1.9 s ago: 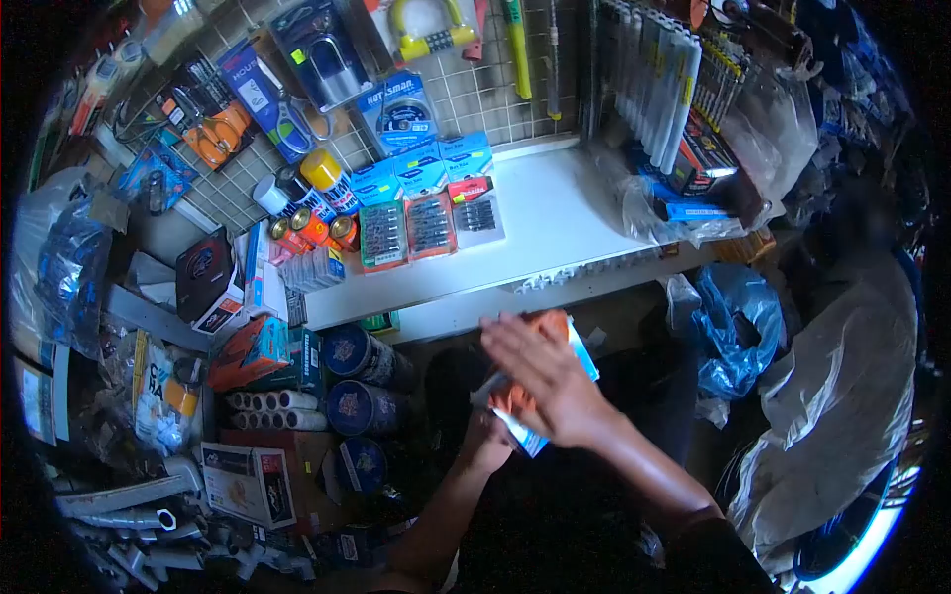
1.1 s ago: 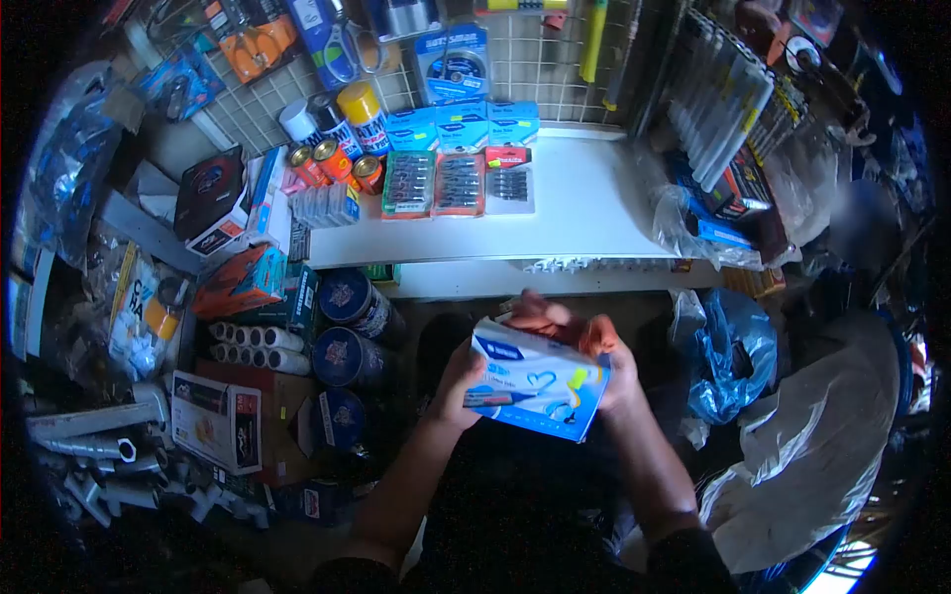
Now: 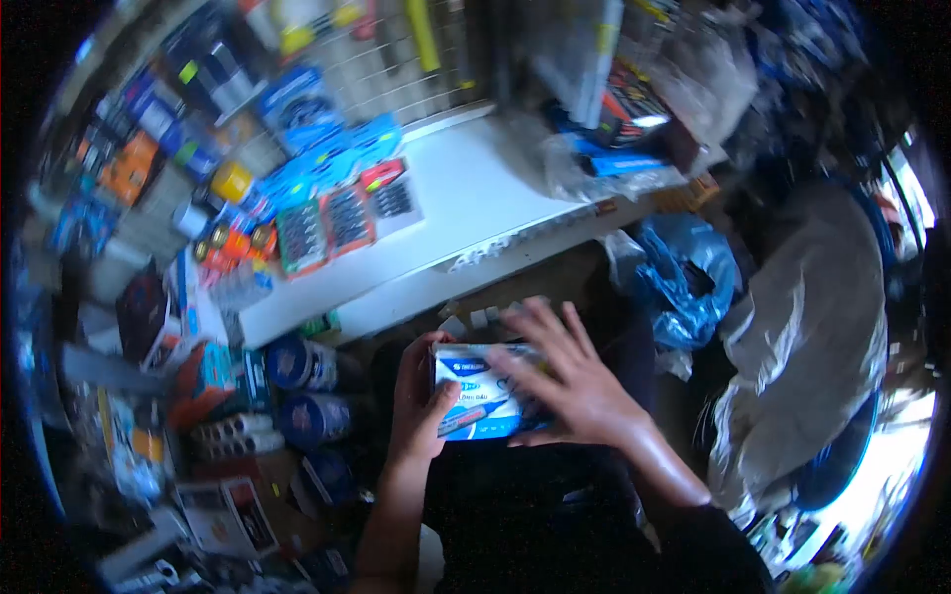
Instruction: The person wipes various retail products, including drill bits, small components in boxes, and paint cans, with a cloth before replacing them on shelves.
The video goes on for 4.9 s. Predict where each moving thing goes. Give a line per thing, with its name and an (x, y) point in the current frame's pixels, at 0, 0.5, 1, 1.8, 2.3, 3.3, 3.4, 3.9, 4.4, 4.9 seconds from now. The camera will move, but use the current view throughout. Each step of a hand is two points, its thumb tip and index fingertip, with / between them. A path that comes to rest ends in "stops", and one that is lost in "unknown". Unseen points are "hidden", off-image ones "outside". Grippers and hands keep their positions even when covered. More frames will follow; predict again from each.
orange cloth: (479, 338) (516, 365) (477, 286) (505, 343) (517, 342) (531, 420) (553, 395) (579, 367) stops
white and blue pen box with heart design: (487, 391) (550, 302) (508, 377) (544, 316) (540, 423) (407, 363) (407, 358) (424, 295) stops
left hand: (455, 387)/(436, 335) (555, 434)/(523, 358) (466, 372)/(472, 308) (552, 403)/(550, 357) (466, 435)/(513, 349) (363, 357)/(378, 350) (369, 349)/(380, 345) (399, 289)/(403, 286) (428, 277)/(435, 274) (371, 135)/(369, 117)
right hand: (525, 437)/(496, 343) (581, 320)/(581, 260) (541, 419)/(545, 305) (553, 353)/(602, 287) (568, 445)/(515, 332) (531, 397)/(526, 387) (566, 373)/(565, 364) (584, 353)/(597, 356) (578, 355)/(586, 351) (582, 354)/(588, 345)

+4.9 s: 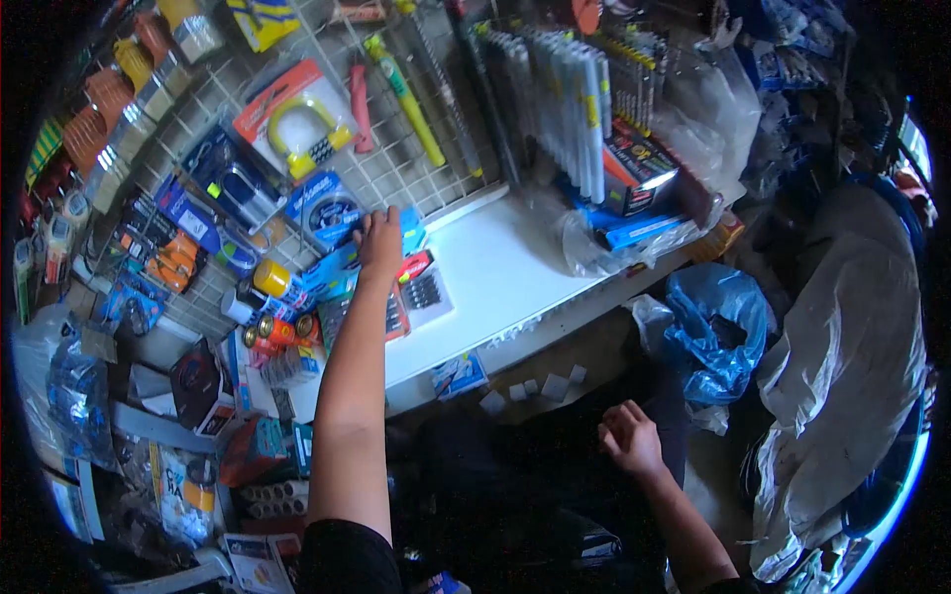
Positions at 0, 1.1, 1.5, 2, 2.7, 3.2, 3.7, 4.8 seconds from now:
orange cloth: (606, 437) (491, 496) (476, 486) (444, 534) (473, 566) (507, 570) (442, 545) (400, 444)
light blue correction pen box: (406, 230) (452, 493) (457, 464) (451, 458) (463, 529) (446, 556) (411, 485) (458, 477)
left hand: (394, 232)/(391, 214) (378, 499)/(428, 436) (429, 487)/(442, 458) (429, 501)/(444, 447) (506, 547)/(486, 463) (420, 563)/(481, 497) (403, 480)/(453, 455) (449, 486)/(391, 433)
right hand: (604, 429)/(610, 419) (496, 500)/(480, 477) (498, 539)/(435, 519) (459, 547)/(423, 510) (434, 527)/(416, 500) (460, 523)/(427, 511) (444, 542)/(422, 476) (493, 481)/(516, 414)

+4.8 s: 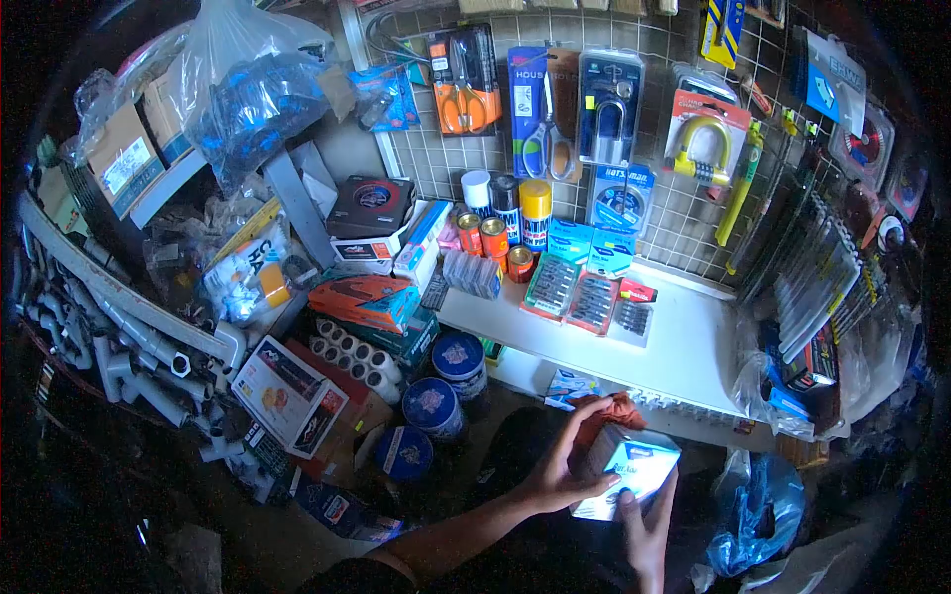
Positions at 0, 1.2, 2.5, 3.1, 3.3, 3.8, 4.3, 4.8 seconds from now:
orange cloth: (609, 419) (600, 454) (532, 425) (533, 425) (529, 423) (649, 491) (676, 499) (691, 495)
light blue correction pen box: (626, 474) (625, 487) (682, 451) (671, 458) (666, 443) stops
light blue correction pen box: (612, 251) (612, 251) (612, 251) (612, 251) (612, 251) (612, 251) (616, 251) (636, 332)
left hand: (618, 476)/(608, 405) (588, 451)/(627, 418) (535, 448)/(542, 430) (538, 448)/(542, 429) (535, 444)/(537, 427) (639, 438)/(652, 419) (601, 261)/(612, 230) (632, 339)/(617, 292)
right hand: (624, 494)/(670, 459) (633, 508)/(653, 475) (681, 447)/(698, 462) (679, 450)/(679, 458) (669, 446)/(673, 445) (687, 492)/(684, 482) (684, 500)/(687, 493) (721, 510)/(712, 493)

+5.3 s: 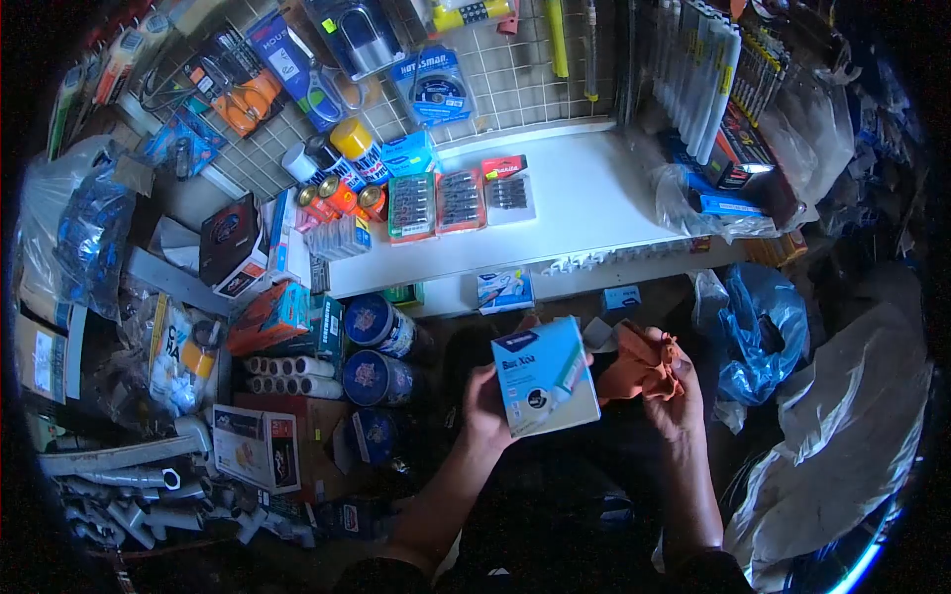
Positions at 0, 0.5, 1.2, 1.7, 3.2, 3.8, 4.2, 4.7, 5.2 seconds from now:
orange cloth: (639, 367) (558, 371) (573, 341) (545, 346) (555, 359) (507, 376) (512, 384) (501, 357) (595, 360)
light blue correction pen box: (544, 377) (573, 365) (540, 435) (565, 428) (523, 337) (555, 342) (550, 427) (540, 362) (537, 392)
left hand: (491, 359)/(546, 325) (510, 372)/(544, 353) (509, 403)/(527, 372) (565, 423)/(566, 375) (490, 357)/(534, 348) (506, 347)/(552, 325) (515, 349)/(546, 317) (538, 362)/(544, 317) (561, 379)/(557, 328)
right hand: (679, 356)/(649, 333) (523, 458)/(510, 405) (542, 415)/(526, 370) (550, 389)/(556, 364) (552, 427)/(517, 418) (521, 452)/(492, 431) (525, 390)/(503, 335) (513, 448)/(515, 425) (609, 352)/(614, 336)

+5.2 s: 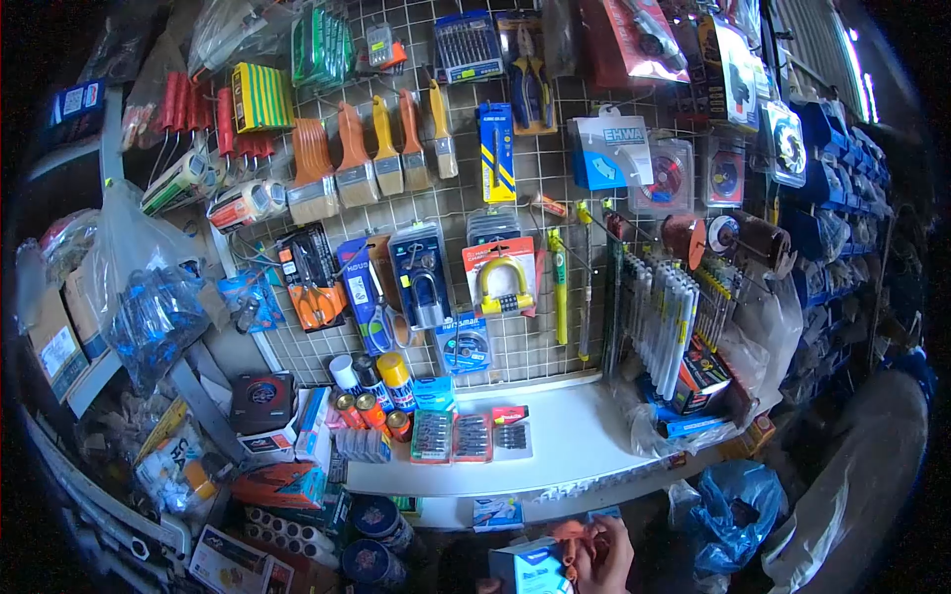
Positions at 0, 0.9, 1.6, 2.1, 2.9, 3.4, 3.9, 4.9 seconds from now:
orange cloth: (574, 544) (538, 564) (556, 548) (556, 528) (489, 538) (487, 538) (485, 538) (476, 536)
light blue correction pen box: (530, 569) (580, 549) (600, 545) (604, 545) (638, 493) (637, 510) (627, 528) (632, 529)
left hand: (549, 559)/(547, 528) (555, 581)/(548, 560) (568, 558)/(570, 534) (564, 558)/(567, 527) (494, 560)/(489, 540) (492, 557)/(488, 541) (490, 558)/(486, 541) (486, 551)/(478, 532)
right hand: (584, 538)/(587, 528) (567, 568)/(588, 530) (620, 541)/(605, 525) (637, 535)/(606, 526) (621, 494)/(653, 477) (624, 515)/(650, 491) (629, 529)/(638, 507) (445, 403)/(438, 376)

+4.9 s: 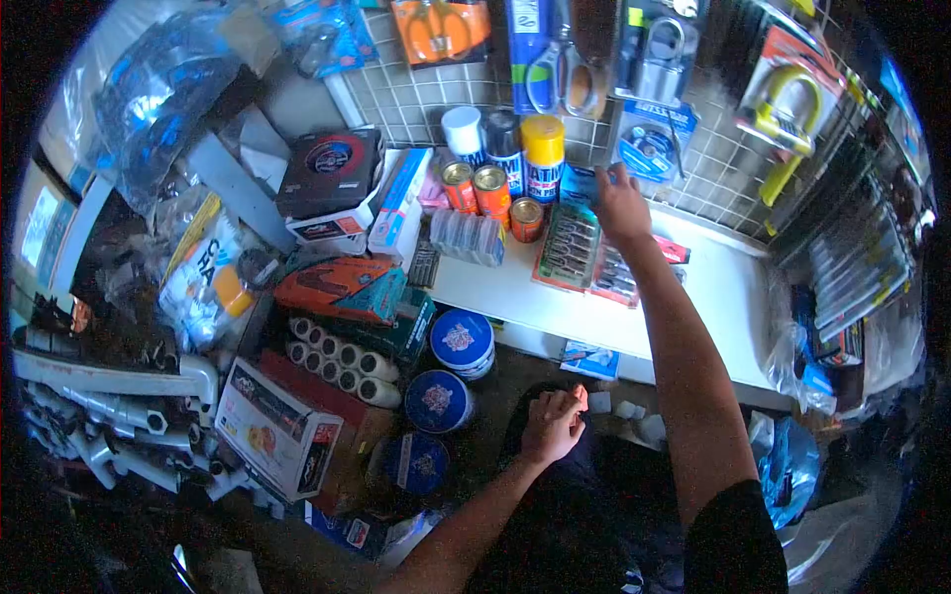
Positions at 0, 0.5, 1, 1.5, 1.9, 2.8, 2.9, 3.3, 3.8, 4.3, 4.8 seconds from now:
orange cloth: (576, 398) (576, 389) (588, 448) (670, 447) (684, 435) (639, 474) (634, 477) (616, 490) (681, 455) (612, 486) (651, 475)
light blue correction pen box: (584, 186) (723, 364) (589, 475) (653, 473) (625, 483) (651, 473) (640, 473) (617, 442) (626, 474) (602, 432) (626, 443)
left hand: (579, 420)/(582, 396) (572, 415)/(582, 392) (590, 468)/(595, 442) (651, 473)/(680, 445) (674, 468)/(684, 442) (655, 478)/(651, 462) (638, 471)/(640, 458) (601, 444)/(611, 437) (618, 471)/(628, 450) (586, 438)/(592, 427) (623, 473)/(601, 440)
right hand: (597, 208)/(599, 169) (724, 394)/(747, 372) (617, 478)/(616, 462) (700, 461)/(668, 441) (671, 461)/(643, 454) (699, 462)/(663, 444) (680, 460)/(644, 448) (649, 466)/(625, 457) (682, 468)/(691, 433) (625, 477)/(615, 463) (643, 478)/(653, 463)

